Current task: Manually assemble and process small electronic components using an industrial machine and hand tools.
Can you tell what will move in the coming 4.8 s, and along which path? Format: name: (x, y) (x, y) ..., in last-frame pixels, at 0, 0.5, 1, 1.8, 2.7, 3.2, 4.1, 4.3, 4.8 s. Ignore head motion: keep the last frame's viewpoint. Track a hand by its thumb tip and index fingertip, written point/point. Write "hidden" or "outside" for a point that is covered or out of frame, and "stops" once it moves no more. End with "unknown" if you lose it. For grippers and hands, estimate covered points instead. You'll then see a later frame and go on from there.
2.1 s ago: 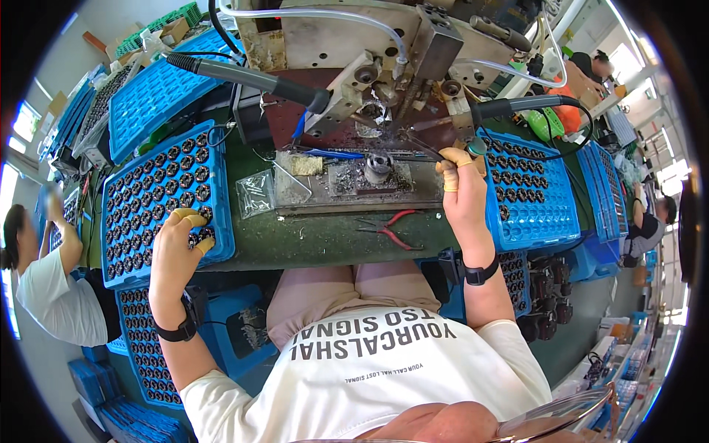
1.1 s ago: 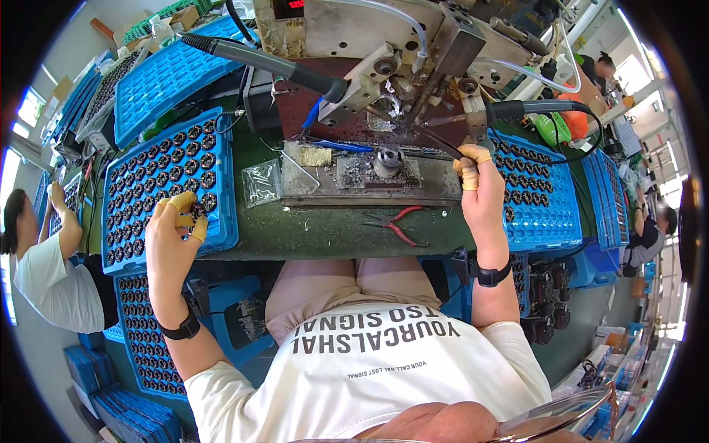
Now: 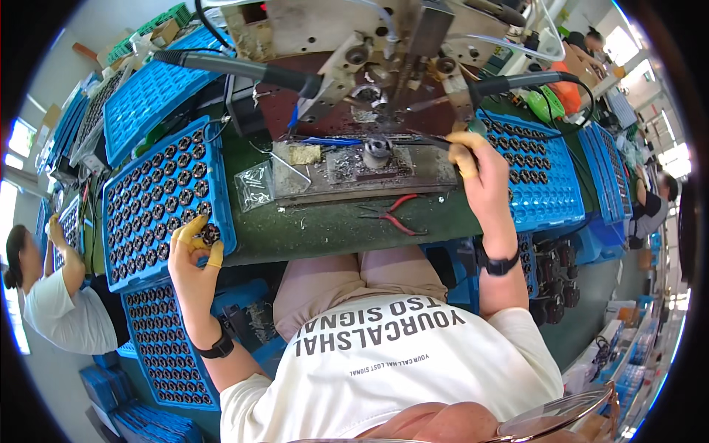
red-handled pliers: (390, 215) (390, 215) (390, 215) (400, 230) (374, 164) (384, 155) (394, 191) (432, 188) (380, 214)
round black component: (208, 234) (235, 229) (232, 218) (226, 214) (226, 214) (228, 215) (230, 215) (233, 214) (301, 172)
left hand: (218, 246)/(204, 219) (245, 242)/(229, 216) (243, 227)/(227, 203) (237, 224)/(223, 202) (239, 224)/(224, 202) (241, 225)/(226, 203) (241, 226)/(226, 203) (244, 224)/(230, 202) (312, 183)/(298, 154)
right hand: (446, 151)/(447, 141) (458, 145)/(464, 135) (402, 225)/(400, 191) (407, 254)/(404, 212) (381, 186)/(360, 161) (393, 170)/(370, 164) (400, 234)/(392, 190) (425, 207)/(425, 170) (377, 224)/(378, 198)

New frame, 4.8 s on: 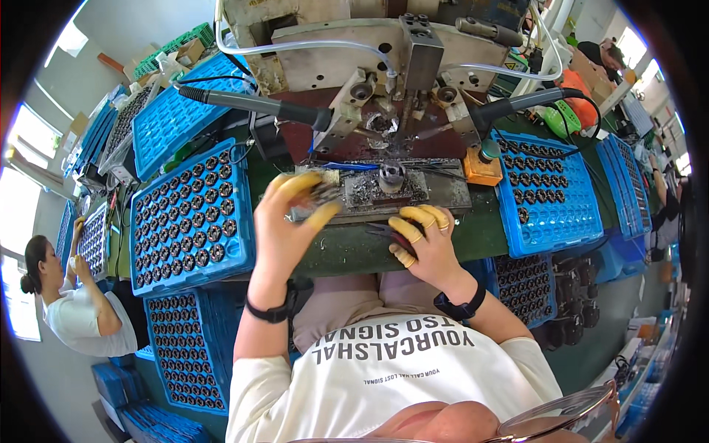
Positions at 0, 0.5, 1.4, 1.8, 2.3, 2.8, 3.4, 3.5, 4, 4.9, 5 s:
round black component: (322, 194) (390, 170) (391, 169) (390, 174) (394, 174) (391, 168) stops
round black component: (229, 228) (229, 228) (229, 228) (229, 228) (229, 228) (221, 230) (231, 202) (234, 204) (235, 204) (232, 211) (225, 223)
left hand: (331, 206)/(318, 178) (399, 186)/(381, 154) (395, 188)/(378, 155) (378, 199)/(375, 164) (338, 204)/(340, 179) (231, 234)/(220, 219) (239, 212)/(224, 192) (243, 211)/(226, 190) (244, 209)/(227, 191) (238, 211)/(225, 202) (235, 220)/(222, 210)
right hand: (394, 245)/(395, 221) (403, 243)/(404, 220) (416, 186)/(410, 167) (400, 190)/(399, 167) (400, 180)/(402, 163) (470, 169)/(480, 141) (453, 215)/(466, 189) (453, 214)/(465, 189) (450, 218)/(460, 195) (437, 231)/(441, 208) (433, 228)/(438, 203)

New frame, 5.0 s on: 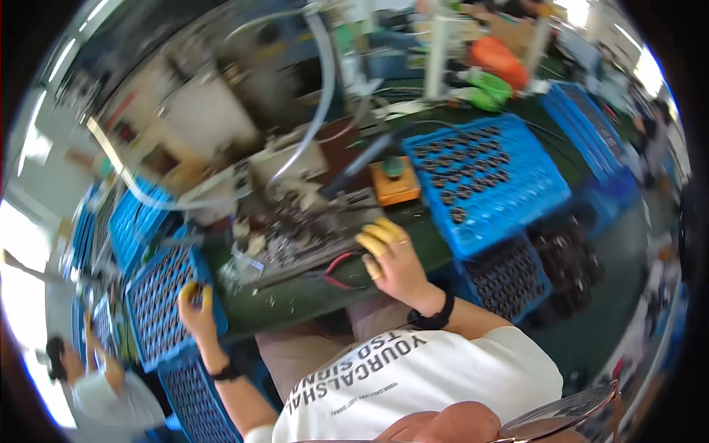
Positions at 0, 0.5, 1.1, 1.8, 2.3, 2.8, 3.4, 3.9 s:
round black component: (293, 224) (293, 224) (293, 224) (293, 224) (341, 217) (380, 229) (373, 236) (378, 226)
round black component: (196, 295) (209, 281) (197, 283) (207, 279) (217, 282) (300, 225) (294, 231) (302, 220)
left hand: (207, 289)/(195, 283) (216, 280)/(203, 273) (206, 281)/(190, 276) (218, 280)/(197, 271) (234, 288)/(209, 272) (312, 234)/(291, 210) (309, 238)/(292, 217) (316, 228)/(296, 204)
right hand: (368, 258)/(362, 235) (371, 250)/(366, 229) (370, 256)/(360, 233) (319, 237)/(326, 206) (346, 226)/(355, 197) (380, 238)/(391, 215) (373, 245)/(382, 223) (377, 235)/(388, 212)

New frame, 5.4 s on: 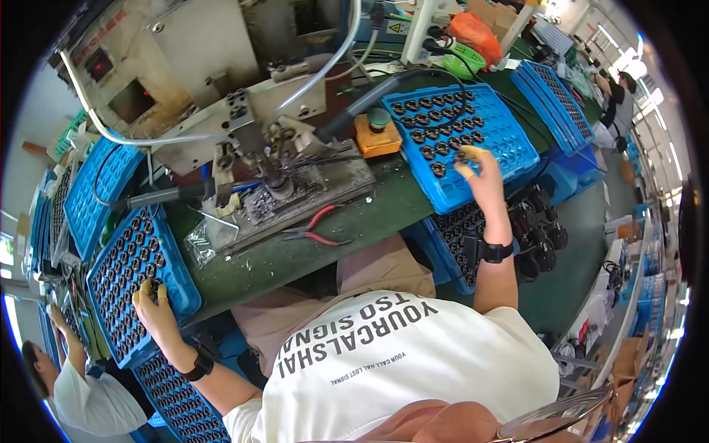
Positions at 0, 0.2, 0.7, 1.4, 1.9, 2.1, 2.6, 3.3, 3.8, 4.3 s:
round black component: (461, 157) (450, 164) (438, 148) stops
round black component: hidden hidden hidden hidden hidden hidden (282, 175) (373, 174) (388, 139) (379, 152)
round black component: (154, 288) (152, 288) (146, 271) (172, 258) (173, 259) (174, 257) (175, 256) (279, 176) (277, 178) hidden
left hand: (159, 287)/(147, 280) (157, 289)/(147, 281) (152, 269)/(135, 259) (183, 261)/(165, 250) (187, 260)/(168, 252) (187, 259)/(169, 249) (184, 258)/(168, 249) (292, 188)/(271, 164) (282, 199)/(251, 171) (161, 318)/(154, 308)
right hand: (456, 166)/(462, 149) (451, 174)/(458, 152) (422, 199)/(439, 148) (370, 208)/(376, 183) (372, 207)/(374, 185) (354, 204)/(356, 182) (286, 193)/(291, 159) (364, 186)/(377, 163) (381, 145)/(390, 127) (377, 164)/(381, 138)

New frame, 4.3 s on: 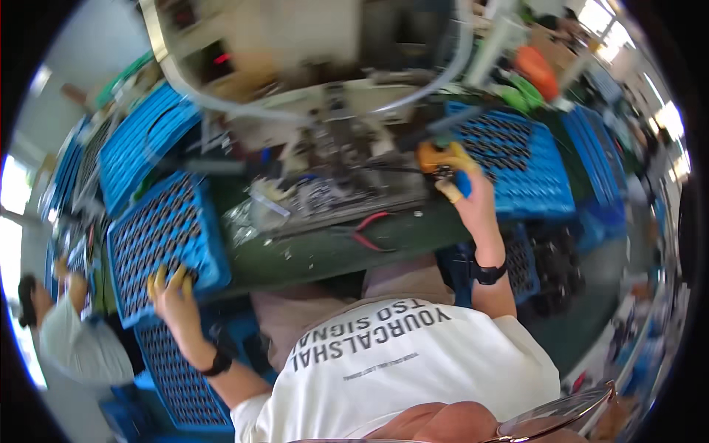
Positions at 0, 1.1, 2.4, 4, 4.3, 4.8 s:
round black component: (443, 173) (509, 183) stops
round black component: hidden hidden hidden (420, 208) (418, 209) (439, 188)
round black component: (188, 277) (203, 215) (210, 224) (349, 174) (348, 171) (352, 175)
left hand: (183, 282)/(179, 270) (213, 219)/(200, 205) (221, 227)/(204, 212) (357, 189)/(338, 163) (358, 188)/(345, 164) (361, 188)/(354, 160)
right hand: (439, 184)/(448, 160) (442, 210)/(446, 198) (411, 222)/(410, 211) (410, 218)/(424, 197) (409, 219)/(423, 198) (431, 196)/(445, 177)

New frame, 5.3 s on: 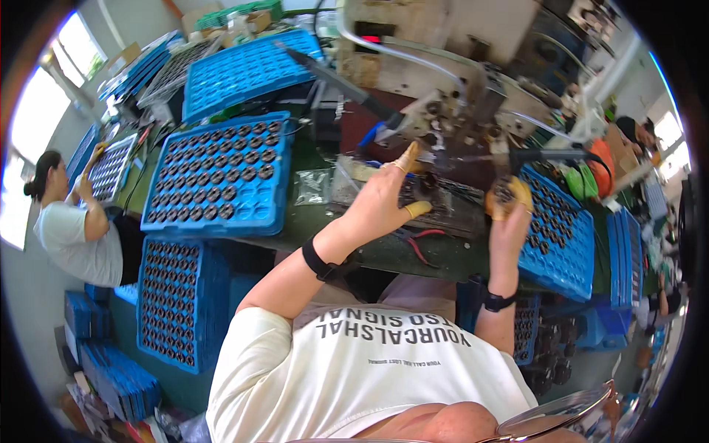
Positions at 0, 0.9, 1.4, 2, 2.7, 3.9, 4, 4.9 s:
round black component: (504, 194) (565, 247) (558, 254) stops
round black component: (428, 181) hidden hidden hidden hidden (431, 182) (442, 185) (473, 244)
round black component: (229, 193) (240, 177) (275, 172) (279, 173) (291, 175) (300, 180) (306, 177) (433, 183)
left hand: (424, 202)/(419, 149) (245, 181)/(232, 165) (276, 180)/(267, 159) (285, 184)/(275, 163) (295, 185)/(285, 165) (302, 190)/(297, 170) (308, 187)/(303, 166) (430, 197)/(433, 171)
right hand: (498, 197)/(513, 183) (555, 249)/(567, 245) (549, 257)/(564, 248) (563, 269)/(569, 262) (566, 269)/(571, 261) (422, 192)/(445, 164) (434, 192)/(455, 167) (458, 248)/(478, 234)

